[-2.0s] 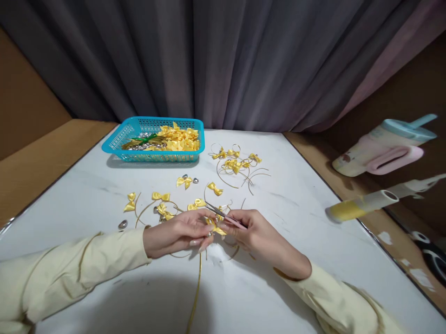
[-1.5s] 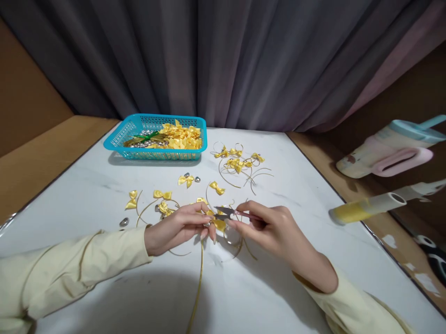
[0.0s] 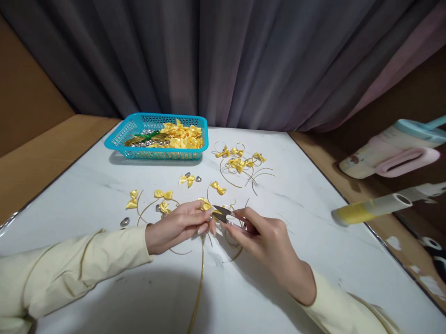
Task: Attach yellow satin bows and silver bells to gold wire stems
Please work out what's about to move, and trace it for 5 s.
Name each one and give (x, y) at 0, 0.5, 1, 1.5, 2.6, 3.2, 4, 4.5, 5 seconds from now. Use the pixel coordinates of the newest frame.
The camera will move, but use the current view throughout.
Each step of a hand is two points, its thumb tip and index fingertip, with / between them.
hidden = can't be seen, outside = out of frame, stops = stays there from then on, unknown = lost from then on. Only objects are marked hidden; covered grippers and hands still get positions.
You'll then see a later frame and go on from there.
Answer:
pink-handled thread snips: (229, 216) (228, 212) (226, 217) (224, 220) (255, 205) (230, 196) (277, 202) (237, 204) (260, 184)
yellow satin bow: (208, 209) (207, 206) (210, 212) (213, 212) (208, 211) (208, 201) (207, 212) (202, 216) (196, 221)
small silver bell: hidden hidden (207, 218) (205, 216) (207, 223) (217, 226) (234, 232) hidden hidden
left hand: (215, 211)/(209, 221) (213, 205)/(215, 213) (215, 205)/(212, 220) (213, 208)/(210, 220) (214, 208)/(207, 219) (207, 198)/(201, 210) (205, 203)/(199, 216) (217, 230)/(209, 248) unknown
right hand: (229, 223)/(235, 225) (225, 219)/(237, 226) (228, 224)/(230, 226) (227, 226)/(224, 215) (216, 218)/(245, 222) (204, 213)/(224, 212) (229, 231)/(268, 224) (198, 243)/(238, 227) (241, 205)/(266, 201)

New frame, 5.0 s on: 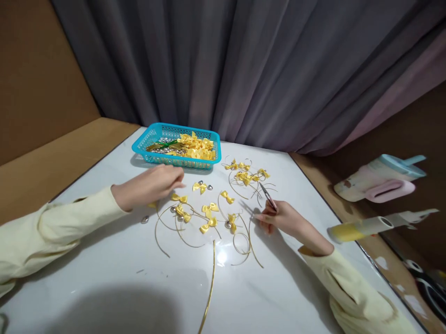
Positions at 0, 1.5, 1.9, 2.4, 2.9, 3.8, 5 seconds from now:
pink-handled thread snips: (268, 198) (230, 194) (222, 207) (226, 205) (221, 209) (228, 198) (245, 206)
yellow satin bow: (208, 225) (207, 217) (205, 223) (202, 222) (203, 227) (205, 216) (178, 240)
right hand: (251, 215)/(272, 213) (209, 219)/(226, 212) (214, 220)/(222, 221) (209, 221)/(217, 223) (210, 228)/(215, 228) (211, 226)/(232, 216) (214, 223)/(241, 231)

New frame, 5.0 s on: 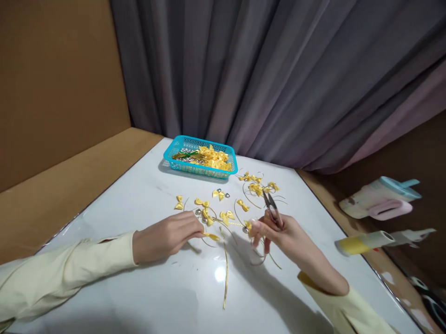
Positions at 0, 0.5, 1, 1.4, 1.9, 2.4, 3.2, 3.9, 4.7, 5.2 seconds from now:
pink-handled thread snips: (272, 211) (252, 223) (275, 260) (279, 223) (273, 227) (256, 215) (265, 212) (262, 209) (259, 228) (247, 229)
yellow satin bow: (211, 237) (221, 256) (230, 236) (234, 241) (234, 242) (237, 240) (234, 233) (238, 235) (231, 220) (231, 220)
left hand: (199, 232)/(202, 239) (202, 262)/(210, 255) (233, 231)/(220, 254) (231, 234)/(218, 253) (230, 236)/(217, 253) (232, 240)/(234, 235) (234, 224)/(221, 242) (237, 231)/(231, 246) (231, 216)/(226, 223) (233, 215)/(227, 223)
right hand: (248, 222)/(268, 232) (217, 247)/(251, 244) (241, 236)/(261, 257) (239, 231)/(268, 243) (242, 233)/(264, 244) (241, 241)/(260, 235) (241, 232)/(265, 235) (245, 232)/(266, 231) (259, 231)/(264, 239) (245, 233)/(253, 243)

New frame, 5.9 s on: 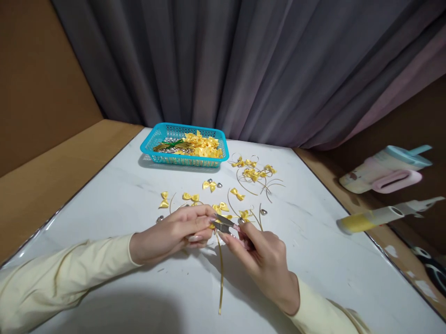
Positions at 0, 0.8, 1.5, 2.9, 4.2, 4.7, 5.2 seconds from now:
pink-handled thread snips: (230, 227) (229, 229) (239, 226) (233, 232) (306, 229) stops
yellow satin bow: (215, 225) (212, 226) (214, 224) (216, 229) (185, 213) stops
left hand: (219, 216)/(215, 227) (219, 218)/(213, 227) (220, 216)/(213, 228) (218, 220)/(216, 235) (175, 208)/(182, 202) (175, 212)/(182, 203) (176, 220)/(187, 217)

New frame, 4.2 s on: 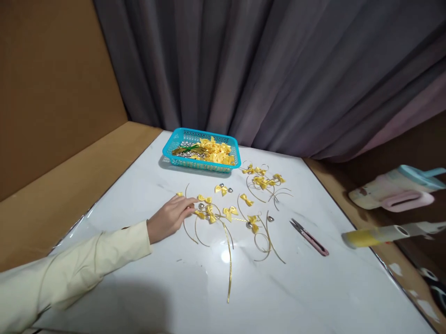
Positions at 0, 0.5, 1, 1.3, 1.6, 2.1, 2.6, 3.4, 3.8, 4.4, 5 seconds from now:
yellow satin bow with silver bell: (252, 223) (252, 223) (252, 223) (255, 219) (257, 228) (273, 225) (279, 224) (274, 218) (275, 222) stops
curled gold wire stem: (263, 246) (263, 246) (263, 246) (264, 247) (268, 251) (276, 247) (287, 246) (277, 246) (276, 249) (279, 245) (279, 245)
left hand: (194, 208)/(199, 204) (195, 212)/(201, 204) (195, 218)/(204, 217) (208, 221)/(217, 219) (261, 231)/(257, 231) (276, 214)/(266, 223) (278, 212)/(270, 223) (266, 223)/(268, 217) (274, 218)/(269, 232) (272, 216)/(269, 227) (270, 216)/(263, 227)

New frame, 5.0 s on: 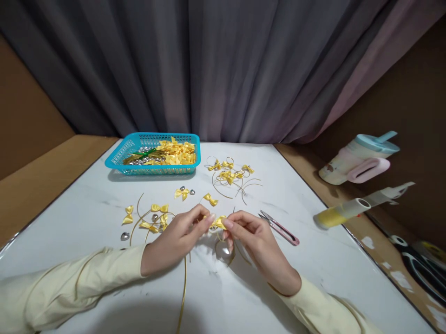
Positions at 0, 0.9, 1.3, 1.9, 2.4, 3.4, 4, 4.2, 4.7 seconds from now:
yellow satin bow with silver bell: (218, 224) (199, 216) (199, 224) (197, 230) stops
curled gold wire stem: (224, 250) (220, 252) (213, 263) (216, 252) (214, 259) (211, 258) (208, 244) (205, 246) (207, 244)
left hand: (214, 217)/(210, 231) (199, 215)/(200, 227) (200, 220)/(199, 229) (206, 258)/(214, 251) (206, 254)/(203, 260) (208, 254)/(201, 263) (201, 238)/(193, 245) (204, 228)/(205, 238) (209, 254)/(193, 269)
right hand: (224, 220)/(224, 227) (222, 238)/(213, 240) (231, 265)/(213, 271) (227, 245)/(217, 239) (228, 262)/(220, 260) (219, 259)/(229, 274) (218, 242)/(221, 255) (219, 243)/(210, 249) (215, 236)/(218, 253)

